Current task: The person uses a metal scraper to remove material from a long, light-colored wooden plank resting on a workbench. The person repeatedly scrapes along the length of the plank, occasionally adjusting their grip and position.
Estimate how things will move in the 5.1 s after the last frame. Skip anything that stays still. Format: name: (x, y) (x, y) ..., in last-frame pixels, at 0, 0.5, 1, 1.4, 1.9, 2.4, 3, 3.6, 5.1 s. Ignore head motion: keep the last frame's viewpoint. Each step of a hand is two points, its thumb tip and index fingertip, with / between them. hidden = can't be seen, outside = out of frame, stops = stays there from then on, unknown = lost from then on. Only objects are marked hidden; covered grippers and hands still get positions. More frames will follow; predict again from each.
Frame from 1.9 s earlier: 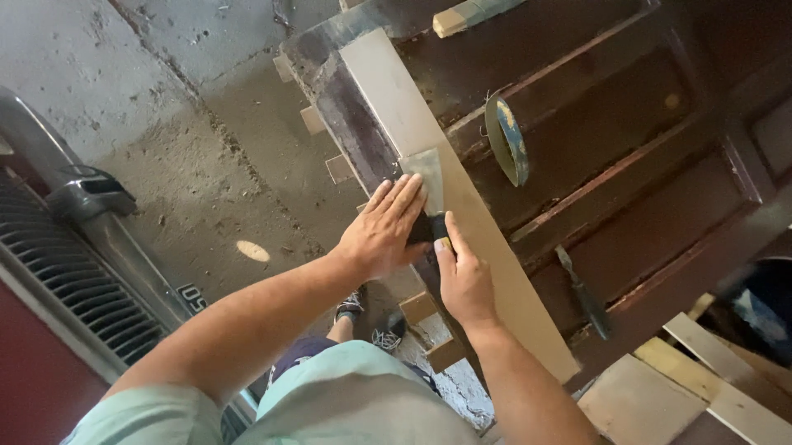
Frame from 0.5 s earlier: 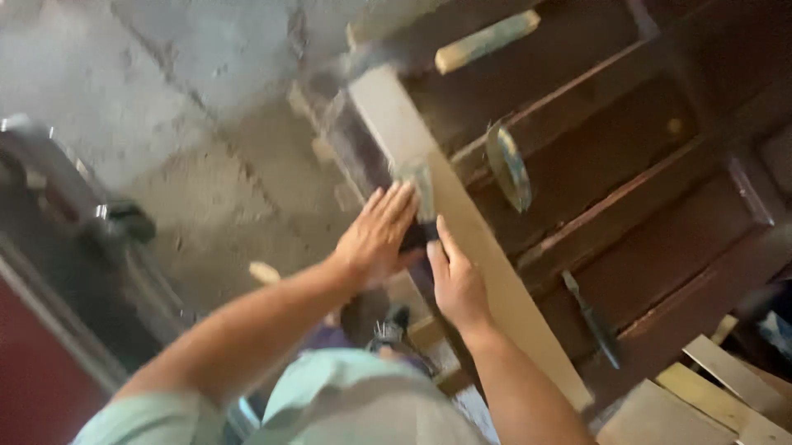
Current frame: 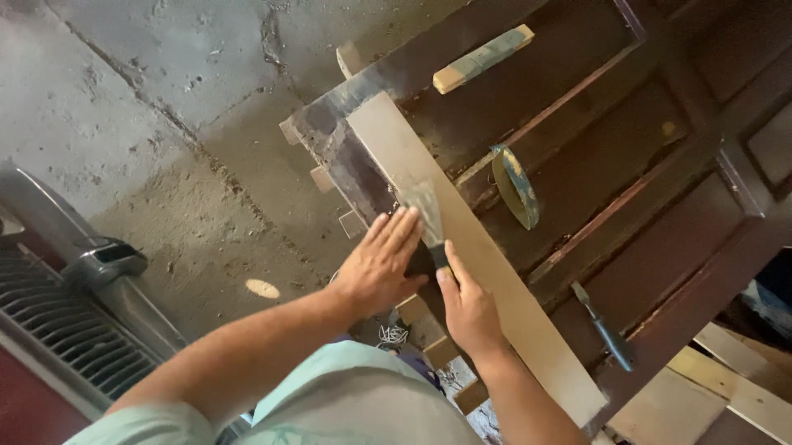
metal scraper with black and yellow handle: (433, 239) (436, 236) (427, 229) (410, 209) (408, 201) (397, 181) (390, 167) (438, 227) (423, 219)
left hand: (426, 284)/(425, 225) (427, 282)/(427, 224) (419, 277)/(418, 214) (404, 254)/(400, 193) (402, 247)/(397, 186) (393, 228)/(387, 169) (389, 216)/(380, 154) (421, 269)/(426, 212) (409, 259)/(410, 201)
right hand: (442, 275)/(447, 248) (448, 271)/(451, 247) (432, 262)/(439, 235) (416, 238)/(425, 213) (414, 230)/(422, 206) (403, 210)/(413, 188) (395, 197)/(402, 174) (451, 264)/(455, 238) (432, 259)/(439, 230)

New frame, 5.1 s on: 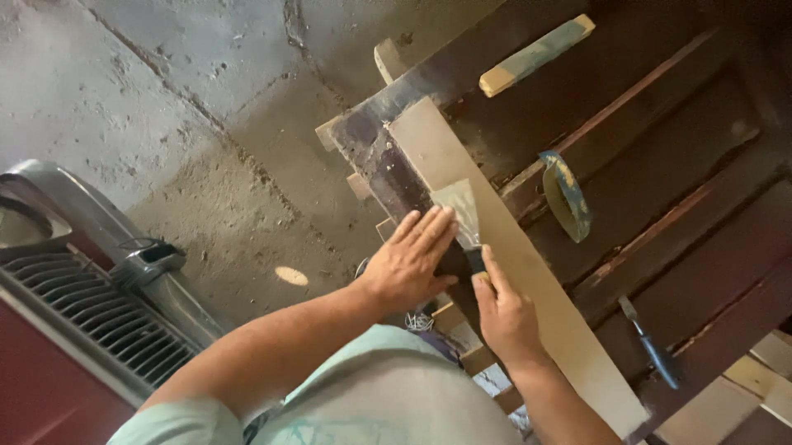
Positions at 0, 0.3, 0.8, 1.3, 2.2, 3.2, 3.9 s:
metal scraper with black and yellow handle: (470, 242) (470, 241) (466, 240) (463, 241) (472, 253) (485, 264) (503, 293)
left hand: (456, 284)/(458, 226) (455, 283)/(459, 224) (453, 283)/(454, 225) (451, 280)/(452, 221) (460, 295)/(461, 236) (471, 302)/(473, 247) (484, 332)/(491, 278)
right hand: (479, 284)/(485, 252) (478, 279)/(482, 250) (475, 277)/(480, 247) (468, 272)/(475, 243) (484, 293)/(488, 262) (494, 299)/(497, 269) (511, 332)/(514, 301)

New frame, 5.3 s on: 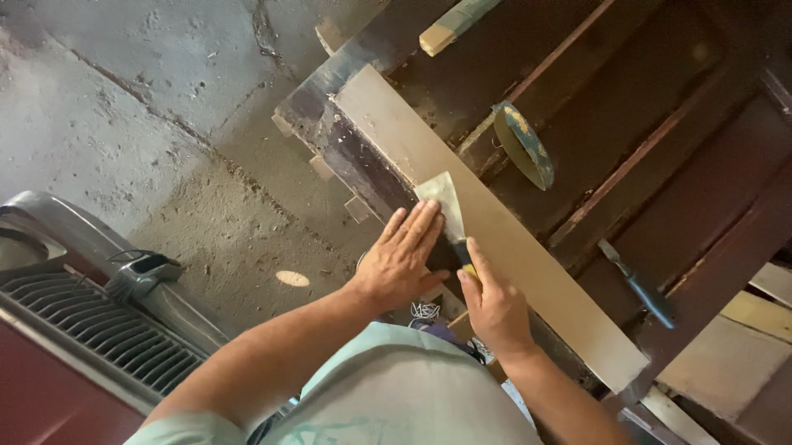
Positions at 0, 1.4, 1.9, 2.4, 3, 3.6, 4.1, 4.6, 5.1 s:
metal scraper with black and yellow handle: (455, 235) (429, 228) (431, 235) (435, 241) (421, 236) (412, 228) (403, 215) (392, 203) (378, 184)
left hand: (448, 278)/(443, 217) (420, 268)/(427, 209) (425, 271)/(427, 212) (424, 268)/(432, 218) (398, 264)/(419, 216) (389, 255)/(412, 209) (385, 243)/(403, 197) (370, 231)/(391, 181) (358, 217)/(377, 162)
right hand: (462, 274)/(468, 241) (425, 270)/(441, 228) (427, 301)/(446, 262) (429, 300)/(445, 261) (413, 288)/(432, 250) (403, 281)/(421, 245) (395, 273)/(414, 237) (389, 258)/(405, 222) (372, 237)/(387, 202)

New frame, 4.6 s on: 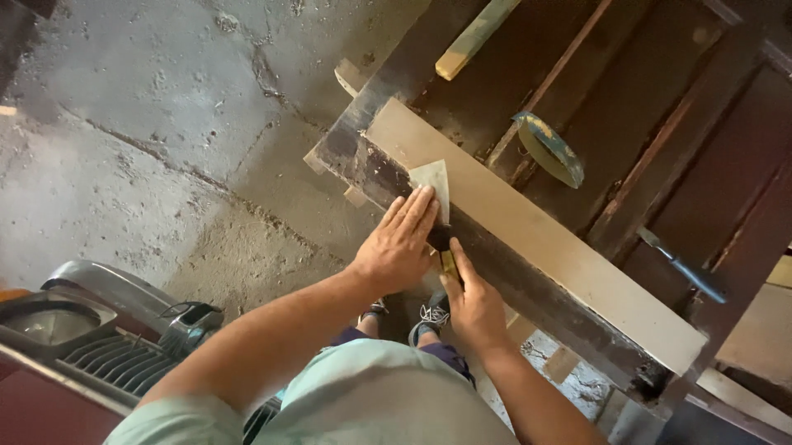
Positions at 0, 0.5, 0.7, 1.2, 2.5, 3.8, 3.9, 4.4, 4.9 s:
metal scraper with black and yellow handle: (441, 222) (424, 208) (436, 224) (413, 201) (514, 279) (524, 286) (510, 274) (516, 282) (517, 288)
left hand: (423, 252)/(438, 203) (409, 241)/(422, 187) (418, 259)/(434, 204) (399, 240)/(411, 183) (485, 304)/(509, 263) (495, 308)/(518, 271) (482, 300)/(507, 258) (493, 306)/(515, 271) (492, 307)/(516, 272)
right hand: (446, 276)/(454, 239) (428, 258)/(435, 223) (443, 280)/(452, 243) (421, 259)/(429, 221) (522, 336)/(526, 298) (535, 343)/(538, 306) (521, 331)/(524, 296) (521, 335)/(528, 298) (526, 344)/(530, 309)

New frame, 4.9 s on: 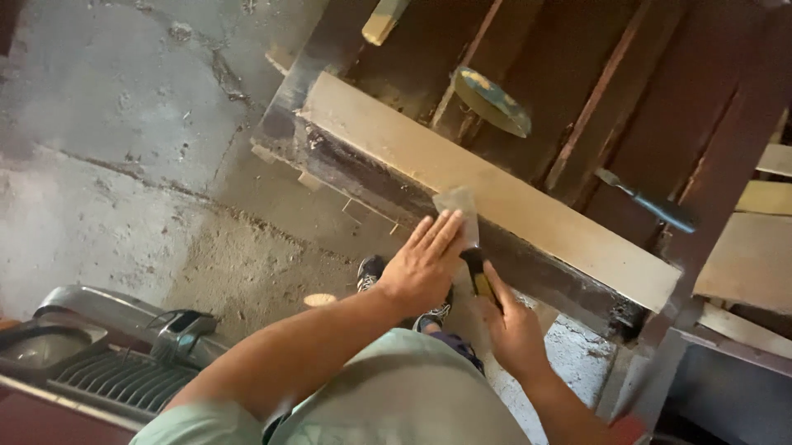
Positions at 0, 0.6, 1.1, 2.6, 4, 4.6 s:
metal scraper with black and yellow handle: (469, 245) (401, 205) (353, 200) (360, 185) (402, 212) (429, 226)
left hand: (447, 267)/(465, 229) (378, 250)/(363, 197) (325, 232)/(335, 216) (339, 206)/(323, 208) (384, 233)/(371, 230) (405, 246)/(395, 240)
right hand: (481, 298)/(487, 265) (414, 265)/(426, 229) (365, 296)/(367, 248) (342, 235)/(356, 193) (396, 261)/(415, 221) (411, 266)/(435, 229)

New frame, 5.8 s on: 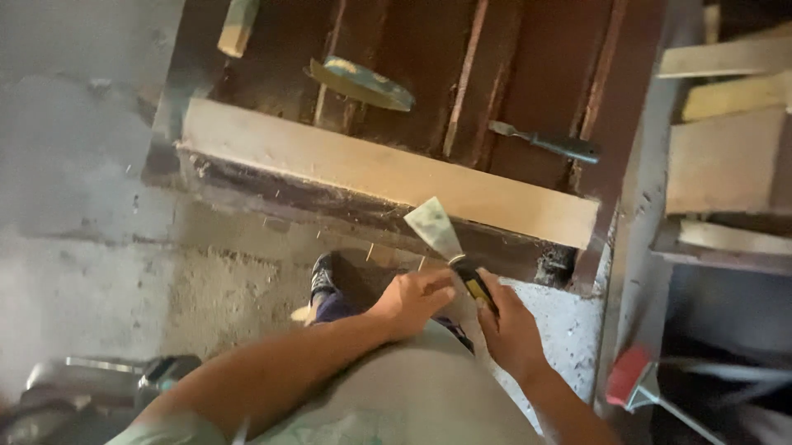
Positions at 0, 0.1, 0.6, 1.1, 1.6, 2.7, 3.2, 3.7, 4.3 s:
metal scraper with black and yellow handle: (454, 253) (457, 249) (458, 248) (460, 246) (443, 242) (407, 230) (401, 227) (392, 223) (374, 212)
left hand: (449, 289)/(453, 296) (453, 288)/(454, 260) (467, 293)/(455, 245) (464, 298)/(453, 246) (450, 287)/(437, 241) (421, 273)/(401, 224) (406, 271)/(389, 220) (400, 261)/(378, 213) (379, 249)/(355, 198)
right hand: (481, 303)/(480, 270) (480, 298)/(486, 264) (482, 298)/(479, 258) (486, 294)/(481, 256) (468, 292)/(465, 255) (435, 279)/(428, 239) (430, 273)/(423, 234) (425, 269)/(417, 230) (419, 254)/(398, 218)

